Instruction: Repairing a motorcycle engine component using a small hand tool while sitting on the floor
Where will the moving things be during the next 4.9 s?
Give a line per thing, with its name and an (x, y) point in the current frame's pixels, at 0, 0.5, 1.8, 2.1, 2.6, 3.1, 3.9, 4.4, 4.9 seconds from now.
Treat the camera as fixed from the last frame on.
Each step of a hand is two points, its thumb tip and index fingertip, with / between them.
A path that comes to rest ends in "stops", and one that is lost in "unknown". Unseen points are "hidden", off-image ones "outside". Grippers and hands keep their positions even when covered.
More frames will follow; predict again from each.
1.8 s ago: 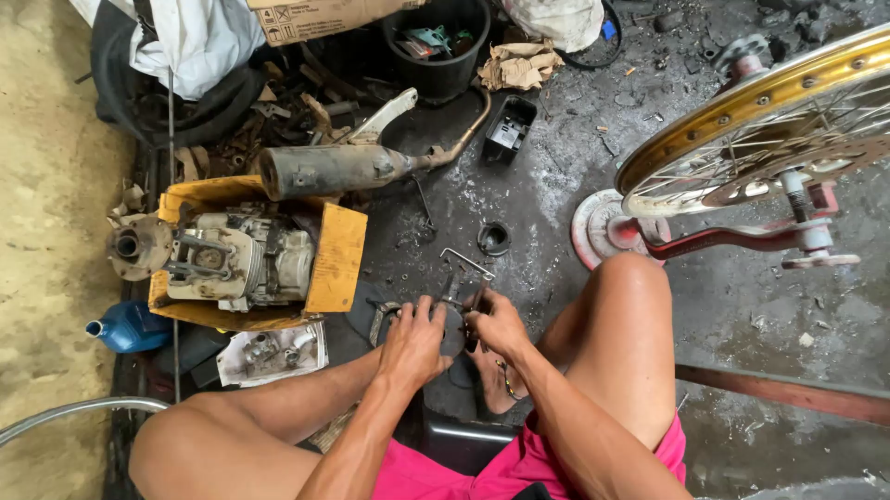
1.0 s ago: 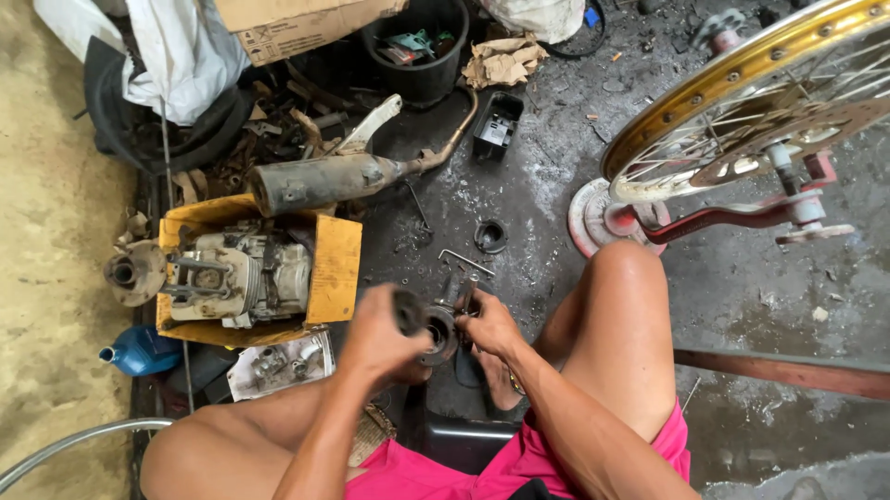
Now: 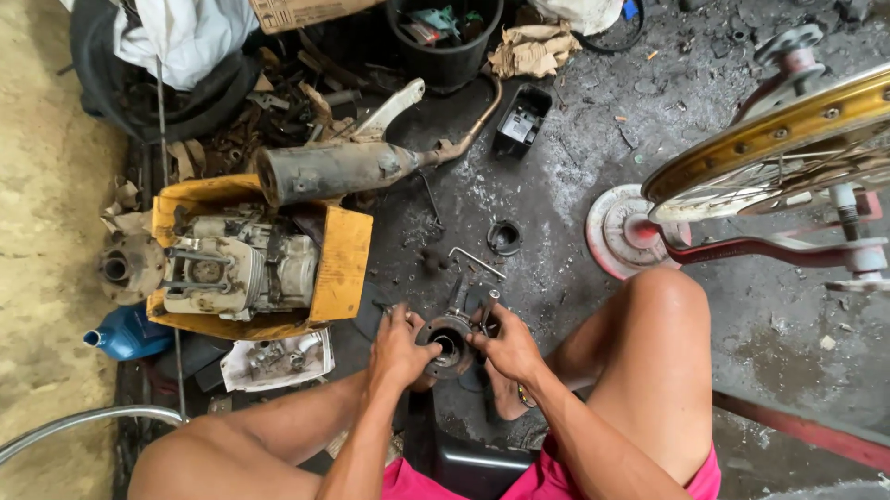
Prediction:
tan round flanged hub plate: (129, 268) (129, 268) (129, 268) (129, 268) (116, 263) (296, 338) (428, 367) (436, 352) (444, 365)
small steel wrench: (488, 311) (496, 319) (487, 313) (480, 319) (473, 323) (480, 316) (479, 340) (487, 328) (489, 336)
left hand: (437, 349)/(405, 310) (446, 353)/(436, 332) (429, 340)/(416, 328) (429, 345)/(409, 325) (148, 246)/(78, 253) (325, 340)/(325, 334) (436, 379)/(415, 345) (444, 367)/(421, 333) (453, 401)/(427, 334)
right hand: (469, 338)/(473, 322) (477, 350)/(478, 332) (458, 330)/(474, 314) (451, 342)/(471, 316) (447, 351)/(465, 331) (456, 344)/(472, 322) (456, 355)/(469, 331) (479, 349)/(473, 325) (476, 341)/(477, 331)

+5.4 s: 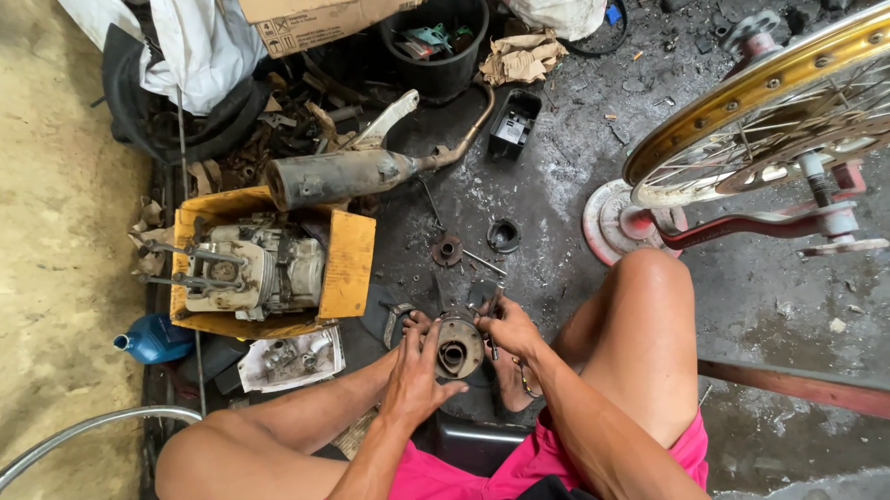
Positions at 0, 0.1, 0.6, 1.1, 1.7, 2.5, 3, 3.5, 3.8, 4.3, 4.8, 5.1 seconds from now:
right hand: (478, 321)/(482, 314) (480, 323)/(483, 316) (482, 322)/(483, 315) (482, 322)/(482, 312) (484, 319)/(480, 311) (476, 297)/(475, 304) (474, 312)/(475, 309) (471, 315)/(472, 310) (473, 318)/(473, 312) (471, 316)/(471, 312) (474, 314)/(476, 308) (466, 316)/(474, 308)

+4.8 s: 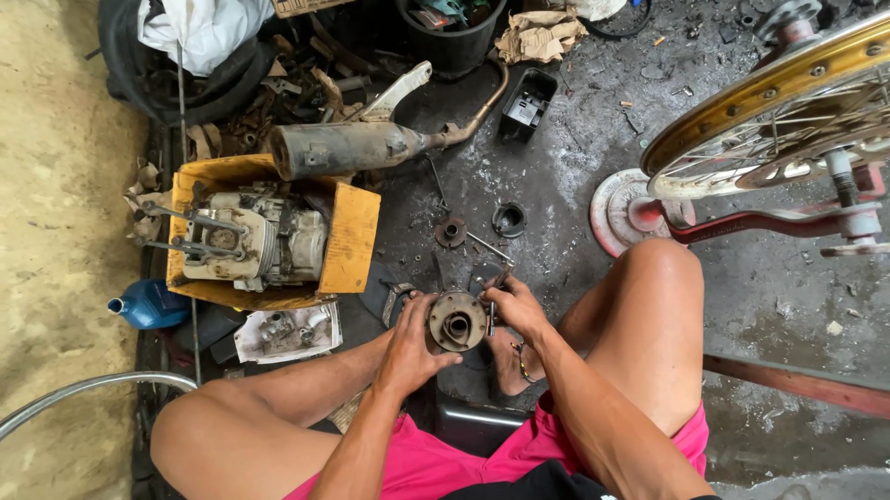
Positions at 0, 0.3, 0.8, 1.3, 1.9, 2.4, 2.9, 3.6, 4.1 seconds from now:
tan round flanged hub plate: (456, 322) (456, 321) (458, 323) (459, 324) (458, 323) (459, 323) (458, 322) (461, 312) (463, 302)
left hand: (458, 362)/(436, 296) (457, 357)/(438, 300) (463, 357)/(438, 304) (460, 358)/(439, 303) (455, 357)/(440, 296) (456, 358)/(442, 299) (457, 359)/(441, 298) (452, 350)/(433, 285) (411, 350)/(418, 289)
right hand: (480, 296)/(480, 289) (471, 297)/(479, 290) (469, 296)/(482, 289) (473, 298)/(484, 290) (475, 298)/(483, 289) (478, 299)/(484, 289) (478, 299)/(483, 290) (481, 295)/(487, 290) (501, 287)/(502, 282)

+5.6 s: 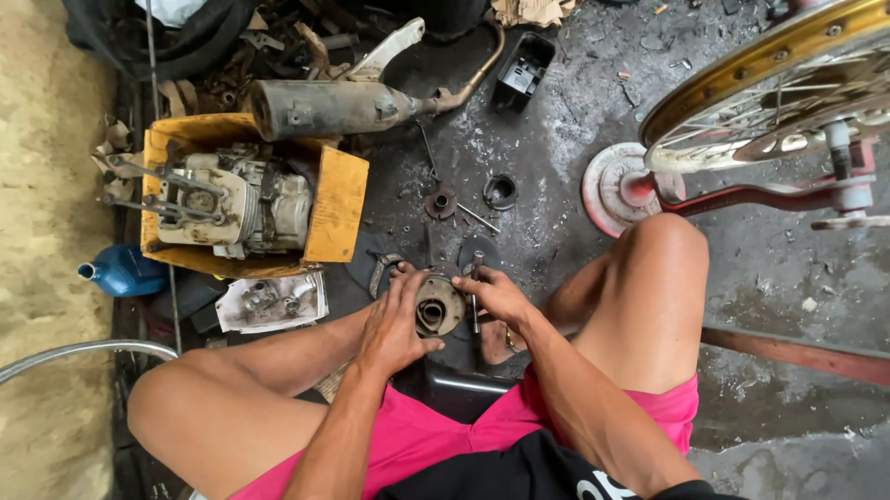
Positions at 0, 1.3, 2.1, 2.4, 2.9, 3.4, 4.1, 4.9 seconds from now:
left hand: (440, 347)/(426, 273) (443, 351)/(428, 305) (434, 319)/(408, 276) (446, 320)/(421, 281) (455, 313)/(429, 277) (447, 313)/(426, 273) (451, 323)/(430, 274) (451, 321)/(434, 270)
right hand: (451, 278)/(463, 286) (465, 280)/(467, 279) (467, 273)/(467, 273) (462, 264)/(470, 277) (469, 266)/(476, 275) (460, 266)/(466, 276) stops

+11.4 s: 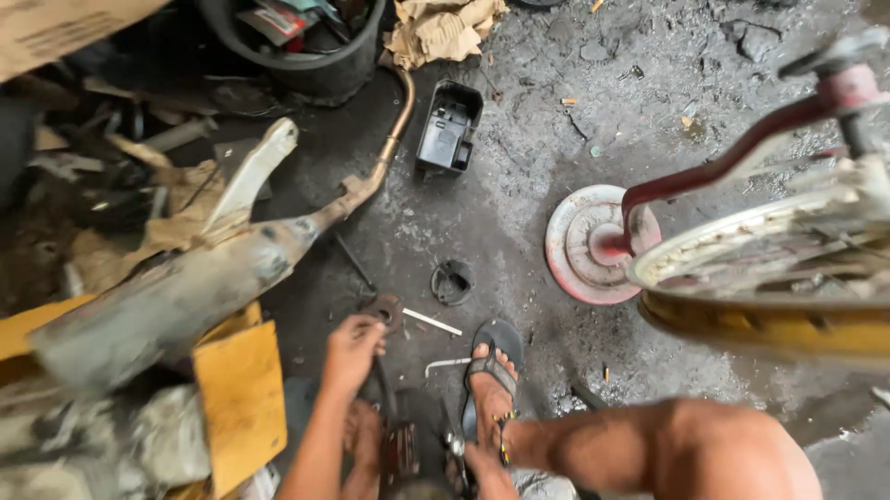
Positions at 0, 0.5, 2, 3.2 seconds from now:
tan round flanged hub plate: (421, 490) outside outside outside
dark round metal housing: (417, 451) (397, 476) outside outside
small steel wrench: (456, 451) (462, 473) outside outside
left hand: (380, 327)/(379, 325) outside outside outside
right hand: (454, 472)/(454, 470) outside/(456, 490) outside outside

